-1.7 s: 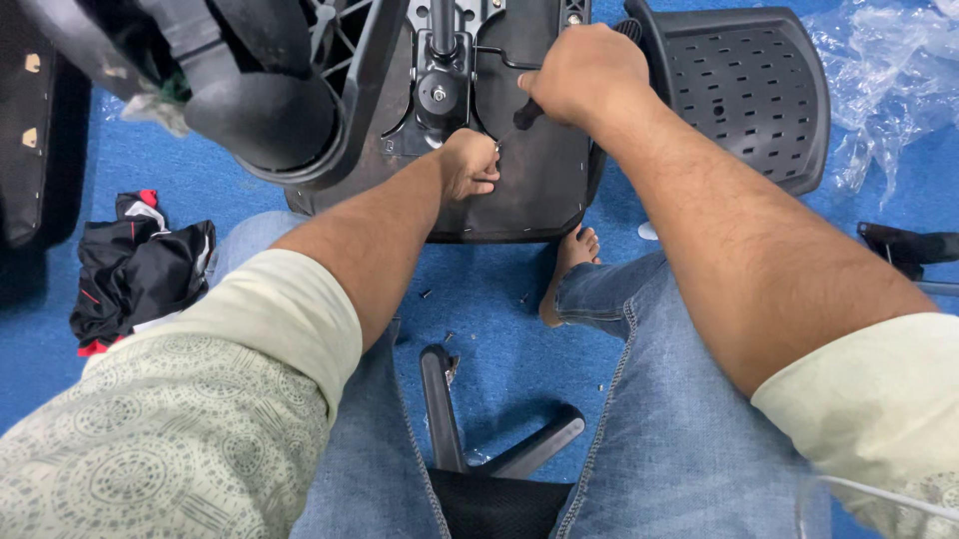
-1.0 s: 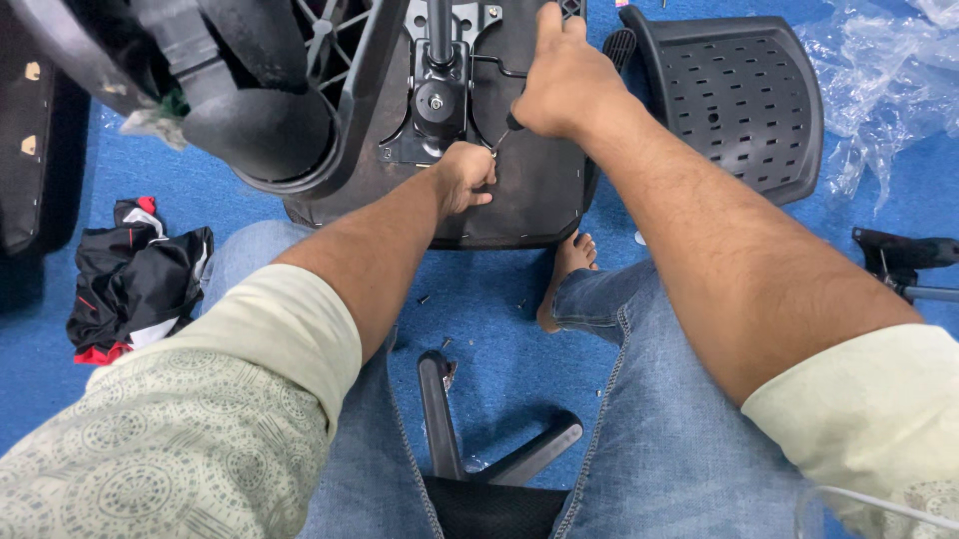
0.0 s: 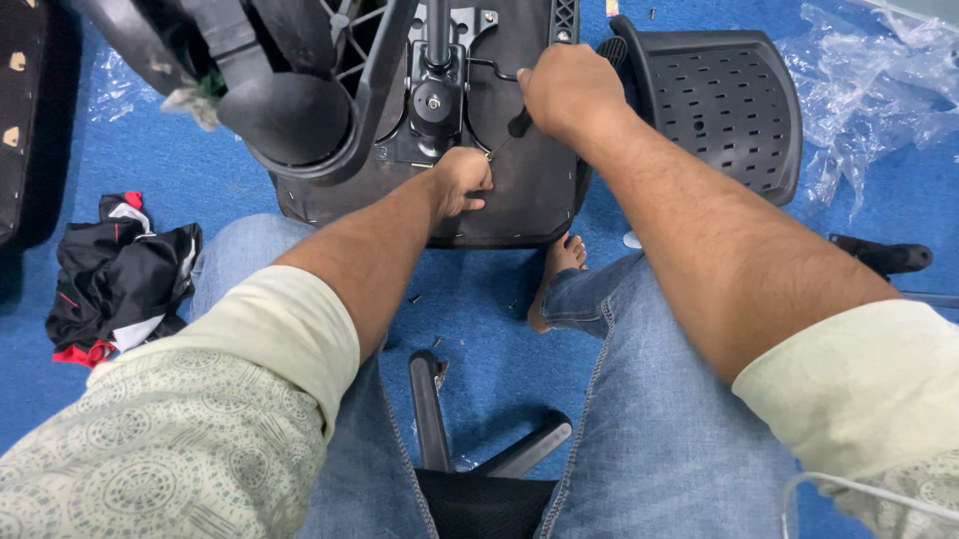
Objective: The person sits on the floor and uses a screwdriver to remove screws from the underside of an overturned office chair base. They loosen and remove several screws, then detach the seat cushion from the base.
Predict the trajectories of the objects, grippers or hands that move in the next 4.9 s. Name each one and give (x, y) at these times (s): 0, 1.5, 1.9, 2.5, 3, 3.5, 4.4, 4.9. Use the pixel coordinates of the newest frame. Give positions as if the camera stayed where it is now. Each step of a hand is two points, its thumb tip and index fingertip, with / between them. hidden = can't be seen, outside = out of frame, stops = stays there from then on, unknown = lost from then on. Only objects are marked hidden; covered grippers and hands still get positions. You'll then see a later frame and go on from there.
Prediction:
left hand: (491, 185)/(497, 170) (486, 183)/(495, 160) (489, 183)/(499, 171) (482, 166)/(477, 140) (482, 148)/(477, 128) (489, 161)/(496, 164) (482, 172)/(487, 164) (495, 177)/(502, 163)
right hand: (519, 80)/(551, 86) (521, 109)/(536, 75) (506, 98)/(538, 100) (517, 102)/(565, 80) (510, 108)/(562, 70) (516, 96)/(551, 90) (531, 135)/(544, 89) (526, 119)/(552, 92)

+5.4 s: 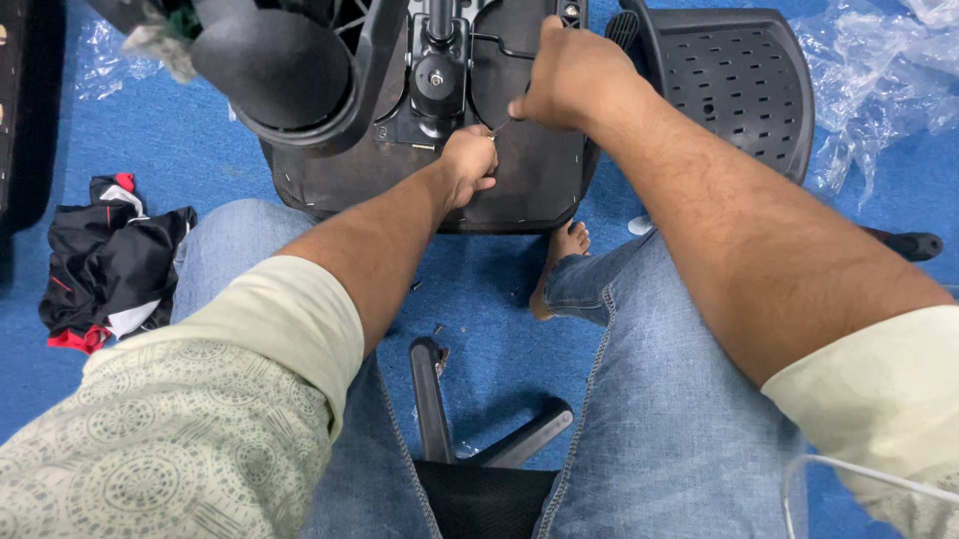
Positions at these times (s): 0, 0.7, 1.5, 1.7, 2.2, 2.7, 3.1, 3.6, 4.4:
left hand: (492, 153)/(499, 137) (491, 156)/(502, 138) (486, 159)/(494, 155) (491, 149)/(500, 154) (488, 148)/(498, 135) (487, 145)/(483, 123) (489, 137)/(477, 120) (490, 138)/(479, 116) (493, 151)/(468, 112)
right hand: (526, 102)/(564, 57) (523, 96)/(548, 60) (519, 59)/(572, 49) (534, 83)/(572, 45) (518, 83)/(565, 84) (522, 65)/(554, 48) (554, 80)/(569, 61) (519, 70)/(558, 70) (538, 86)/(551, 63)

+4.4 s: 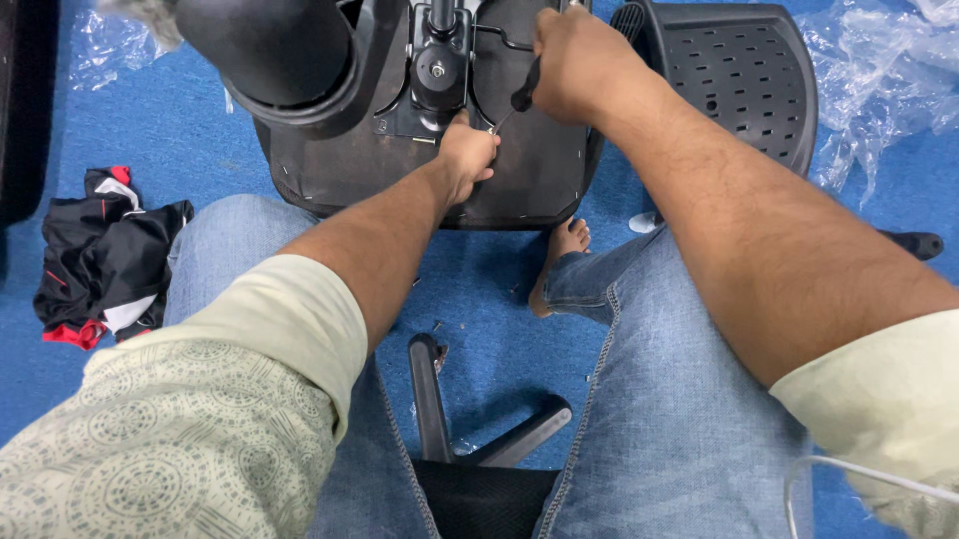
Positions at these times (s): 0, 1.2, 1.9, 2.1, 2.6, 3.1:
left hand: (491, 149)/(466, 110) (478, 141)/(430, 116) (495, 149)/(433, 114) (491, 144)/(426, 115) (488, 135)/(430, 114) (487, 139)/(438, 108)
right hand: (538, 84)/(551, 61) (537, 87)/(557, 61) (539, 84)/(568, 67) (526, 73)/(576, 77) (512, 58)/(561, 50) (525, 64)/(557, 56)

